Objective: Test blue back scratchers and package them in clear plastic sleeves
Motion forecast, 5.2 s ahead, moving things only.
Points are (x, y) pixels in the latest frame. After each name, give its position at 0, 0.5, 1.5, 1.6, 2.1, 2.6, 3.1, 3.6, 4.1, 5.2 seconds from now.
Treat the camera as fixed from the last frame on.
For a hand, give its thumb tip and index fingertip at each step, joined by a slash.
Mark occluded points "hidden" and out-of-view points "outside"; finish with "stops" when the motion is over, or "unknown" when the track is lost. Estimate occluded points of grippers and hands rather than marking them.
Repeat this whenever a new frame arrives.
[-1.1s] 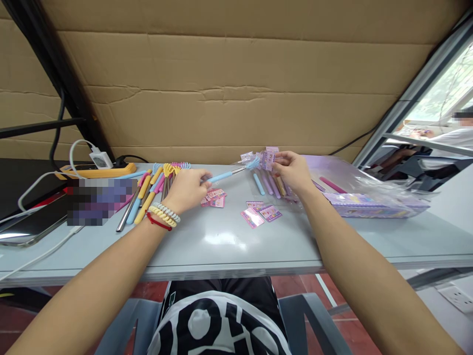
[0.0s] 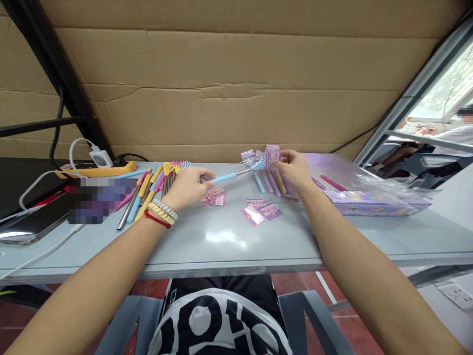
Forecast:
blue back scratcher: (239, 174) (242, 178) (226, 154) (226, 157) (232, 160) (239, 165) (261, 171) (261, 174) (255, 170) (255, 170)
clear plastic sleeve with purple header: (245, 170) (246, 175) (227, 148) (226, 151) (230, 154) (236, 162) (261, 168) (261, 171) (256, 168) (256, 168)
left hand: (212, 183)/(215, 180) (220, 194)/(220, 189) (231, 188)/(223, 176) (232, 192)/(225, 179) (233, 194)/(234, 181) (231, 205)/(241, 182) (226, 192)/(226, 184) (218, 193)/(222, 191) (191, 176)/(194, 176) (194, 190)/(201, 188)
right hand: (272, 162)/(274, 156) (274, 158)/(277, 155) (226, 197)/(224, 195) (227, 195)/(228, 196) (223, 192)/(245, 196) (247, 182)/(256, 187) (265, 183)/(269, 182) (258, 178)/(268, 180) (253, 178)/(267, 185) (247, 188)/(260, 190)

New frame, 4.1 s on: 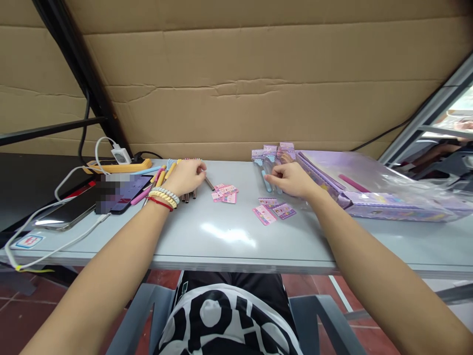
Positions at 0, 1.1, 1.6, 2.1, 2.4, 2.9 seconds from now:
left hand: (203, 173)/(206, 173) (206, 187)/(213, 185) (192, 178)/(194, 179) (197, 183)/(191, 184) stops
right hand: (266, 177)/(281, 183) (259, 186)/(273, 189) (258, 186)/(271, 190) (258, 187)/(268, 191) stops

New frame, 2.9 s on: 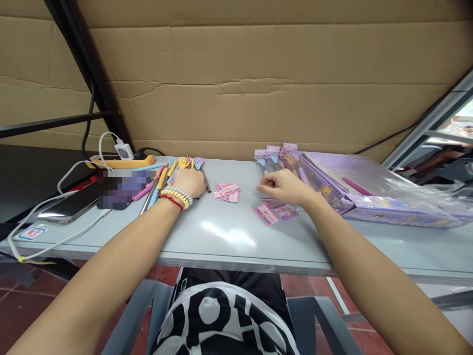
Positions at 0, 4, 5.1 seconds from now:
blue back scratcher with telescopic metal shaft: (198, 172) (263, 170) (262, 172)
left hand: (202, 181)/(197, 183) (180, 169)/(168, 171) (183, 169)/(170, 171)
right hand: (260, 188)/(268, 193) (260, 180)/(254, 173) (259, 181)/(254, 174)

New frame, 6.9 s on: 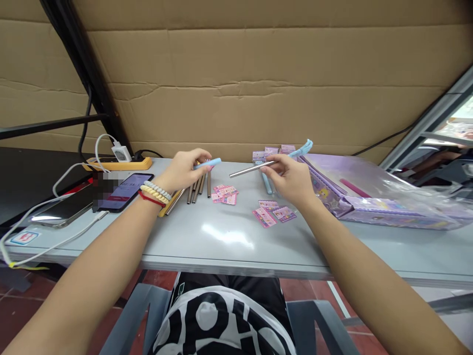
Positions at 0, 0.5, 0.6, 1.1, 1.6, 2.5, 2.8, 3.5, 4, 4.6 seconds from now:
blue back scratcher with telescopic metal shaft: (271, 163) (269, 163) (270, 163) (265, 170) (261, 179) (256, 169) (249, 174) (248, 184) (245, 185) (251, 184)
blue handle grip: (208, 164) (217, 171) (218, 171) (218, 171) (220, 180) (211, 172) (208, 175) (222, 184) (219, 184) (226, 183)
left hand: (210, 166)/(211, 160) (219, 173)/(219, 173) (219, 173)/(218, 173) (223, 172)/(221, 173) (225, 182)/(219, 184) (220, 174)/(214, 176) (217, 176)/(209, 180) (233, 187)/(224, 189) (229, 188)/(219, 192) (237, 187)/(224, 192)
right hand: (264, 168)/(264, 161) (265, 166)/(269, 165) (266, 166)/(269, 166) (263, 172)/(265, 177) (264, 179)/(265, 183) (274, 164)/(278, 164) (266, 175)/(272, 179) (251, 185)/(259, 191) (251, 187)/(256, 195) (254, 184)/(257, 194)

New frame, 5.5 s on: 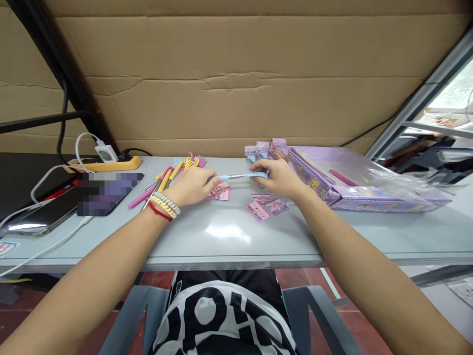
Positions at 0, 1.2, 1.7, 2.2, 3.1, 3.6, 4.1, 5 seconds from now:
blue back scratcher with telescopic metal shaft: (240, 176) (248, 145) (262, 143) (266, 146) (254, 152) (248, 163) (245, 166) (241, 178)
blue handle grip: (215, 178) (149, 154) (143, 154) (137, 154) hidden hidden hidden hidden
left hand: (221, 179)/(211, 187) (176, 152)/(179, 154) (165, 151)/(169, 151) (159, 152)/(162, 152) (192, 160)/(184, 165) (220, 173)/(210, 181) (226, 178)/(221, 167) (230, 184)/(215, 184)
right hand: (253, 178)/(251, 174) (312, 138)/(314, 144) (370, 131)/(362, 139) (391, 137)/(384, 139) unknown

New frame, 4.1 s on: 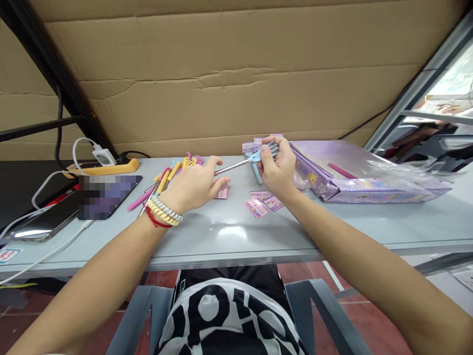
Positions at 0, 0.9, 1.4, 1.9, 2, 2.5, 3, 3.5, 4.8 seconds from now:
blue back scratcher with telescopic metal shaft: (241, 164) (238, 176) (237, 174) (239, 172) (235, 177) (246, 152) (241, 156) (236, 165) (248, 149)
left hand: (223, 176)/(218, 165) (227, 183)/(213, 183) (223, 182)/(211, 184) (222, 179)/(215, 183) (224, 179)/(222, 181) (196, 160)/(199, 161) (197, 164)/(199, 165) (221, 169)/(215, 174) (198, 160)/(195, 164)
right hand: (261, 144)/(263, 144) (237, 175)/(245, 174) (245, 171)/(252, 170) (247, 172)/(252, 168) (241, 175)/(246, 170) (278, 144)/(285, 143) (266, 149)/(273, 148) (244, 157)/(247, 157) (286, 129)/(291, 136)

